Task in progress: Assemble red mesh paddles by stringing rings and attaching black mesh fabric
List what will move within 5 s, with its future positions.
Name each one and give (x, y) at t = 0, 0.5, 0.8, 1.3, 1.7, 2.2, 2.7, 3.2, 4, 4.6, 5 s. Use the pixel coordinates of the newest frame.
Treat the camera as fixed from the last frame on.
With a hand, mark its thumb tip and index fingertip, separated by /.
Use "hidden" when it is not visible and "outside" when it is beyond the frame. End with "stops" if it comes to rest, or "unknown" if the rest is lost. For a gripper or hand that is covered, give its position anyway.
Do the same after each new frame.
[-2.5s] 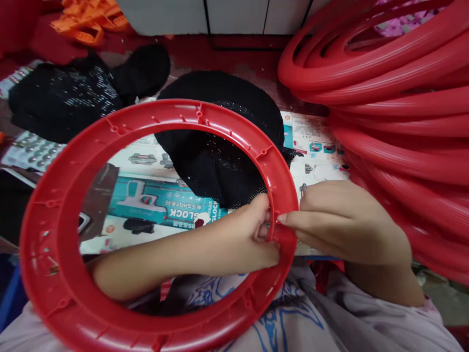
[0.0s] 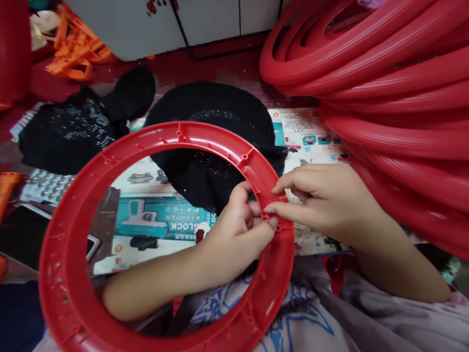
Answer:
red plastic ring: (167, 244) (155, 237) (155, 230) (156, 239) (167, 237) (168, 245) (163, 250) (166, 246) (174, 250) (175, 251) (183, 237)
left hand: (278, 214)/(270, 192) (277, 236)/(276, 209) (287, 233)/(279, 205) (271, 237)/(268, 217) (287, 252)/(282, 217) (284, 217)/(281, 206) (272, 220)/(273, 200) (278, 247)/(282, 220) (294, 253)/(300, 217) (275, 216)/(274, 201) (278, 247)/(283, 237)
right hand: (272, 198)/(275, 199) (276, 199)/(270, 203) (270, 199)/(272, 200) (277, 202)/(269, 206) (279, 198)/(273, 205) (277, 201)/(273, 207) (276, 198)/(276, 202) (281, 202)/(272, 211) (278, 201)/(283, 212) (278, 195)/(277, 203) (284, 209)/(282, 219)

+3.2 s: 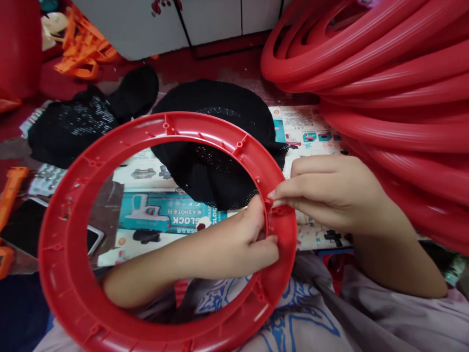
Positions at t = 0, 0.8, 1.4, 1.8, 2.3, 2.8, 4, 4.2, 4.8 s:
red plastic ring: (168, 237) (176, 241) (177, 241) (185, 227) (182, 227) (179, 232) (169, 227) (169, 223) (166, 233)
left hand: (278, 241)/(282, 216) (294, 246)/(300, 212) (274, 210)/(273, 196) (278, 240)/(282, 231) (282, 246)/(283, 229) (283, 224)/(272, 189) (292, 267)/(283, 227) (294, 236)/(290, 213) (274, 248)/(278, 219)
right hand: (281, 195)/(272, 204) (278, 195)/(282, 207) (278, 190)/(276, 198) (283, 201)/(281, 212) (284, 197)/(281, 209) (273, 205)/(272, 216) (283, 208)/(290, 217) (283, 206)/(297, 217) (284, 202)/(276, 208)

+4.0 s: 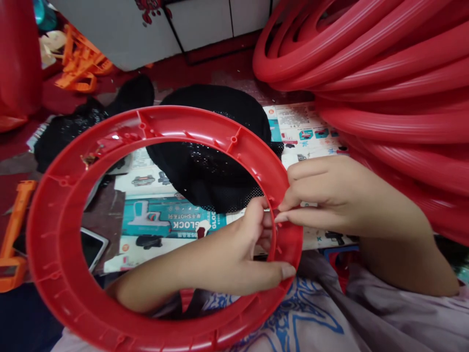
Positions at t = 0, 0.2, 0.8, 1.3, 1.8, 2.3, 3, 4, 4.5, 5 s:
red plastic ring: (165, 233) (164, 228) (163, 238) (164, 235) (151, 244) (154, 237) (159, 242) (163, 240) (167, 243) (156, 246)
left hand: (290, 268)/(280, 228) (290, 237)/(286, 214) (273, 249)/(277, 219) (286, 242)/(288, 204) (264, 207)/(262, 190) (280, 234)/(275, 215) (267, 215)/(264, 195) (283, 252)/(284, 214) (285, 218)/(278, 195) unknown
right hand: (279, 208)/(287, 217) (279, 206)/(293, 217) (278, 202)/(272, 209) (271, 201)/(282, 206) (265, 183)/(272, 180) (271, 187)/(270, 190) (267, 195)/(265, 196) (276, 194)/(279, 208) (273, 199)/(278, 207) (280, 203)/(276, 211)

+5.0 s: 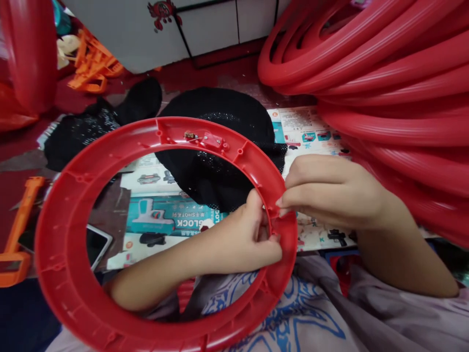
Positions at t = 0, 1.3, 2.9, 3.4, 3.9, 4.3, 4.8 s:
red plastic ring: (166, 239) (163, 225) (171, 233) (170, 235) (172, 235) (176, 232) (175, 241)
right hand: (285, 200)/(280, 209) (283, 206)/(281, 210) (277, 191)/(273, 197) (277, 193)/(274, 197) (277, 187)/(271, 197) (280, 186)/(275, 195) (274, 187)/(271, 192)

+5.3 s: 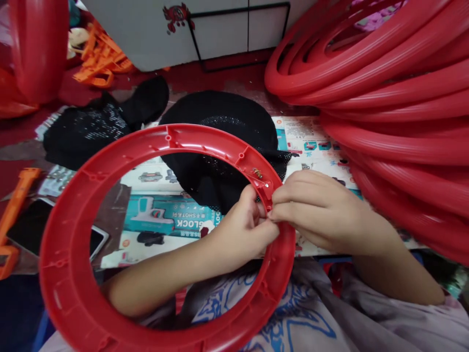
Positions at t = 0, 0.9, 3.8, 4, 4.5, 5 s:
red plastic ring: (167, 244) (153, 247) (255, 199) stops
black mesh disc with Throw Ball logo: (221, 159) (221, 159) hidden (258, 300) (250, 215) (236, 208)
left hand: (285, 224)/(277, 200) (276, 205)/(270, 183) outside outside/(251, 257) (229, 176)/(227, 151) (216, 138)/(213, 149)
right hand: (280, 215)/(272, 219) (283, 212)/(260, 212) unknown

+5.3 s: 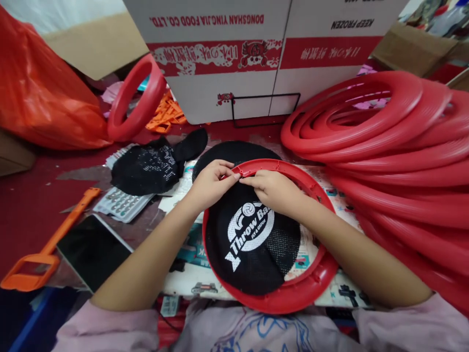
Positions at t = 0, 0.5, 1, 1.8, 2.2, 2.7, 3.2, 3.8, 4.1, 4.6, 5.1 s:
red plastic ring: (271, 235) (271, 235) (270, 235) (268, 235) (269, 236) (270, 236) (267, 244) (262, 256) (263, 253) (262, 253) (259, 256)
black mesh disc with Throw Ball logo: (252, 233) (251, 231) (251, 232) (251, 229) (252, 225) (253, 222) (248, 231) (246, 242) (246, 240) (247, 237) (242, 245)
left hand: (241, 175)/(237, 181) (238, 173)/(235, 180) (236, 177)/(236, 181) (236, 181)/(249, 176) (237, 181)/(250, 175) (239, 181)/(251, 173) (232, 189)/(243, 183) (238, 187)/(237, 190) (237, 183)/(235, 188) (234, 185)/(234, 190) (241, 188)/(242, 191)
right hand: (255, 185)/(237, 181) (255, 185)/(240, 178) (255, 185)/(242, 180) (261, 176)/(250, 177) (259, 176)/(255, 180) (262, 175)/(257, 174) (257, 186)/(249, 182) (254, 190)/(246, 191) (253, 189)/(248, 187) (256, 189)/(249, 186) (256, 192)/(250, 194)

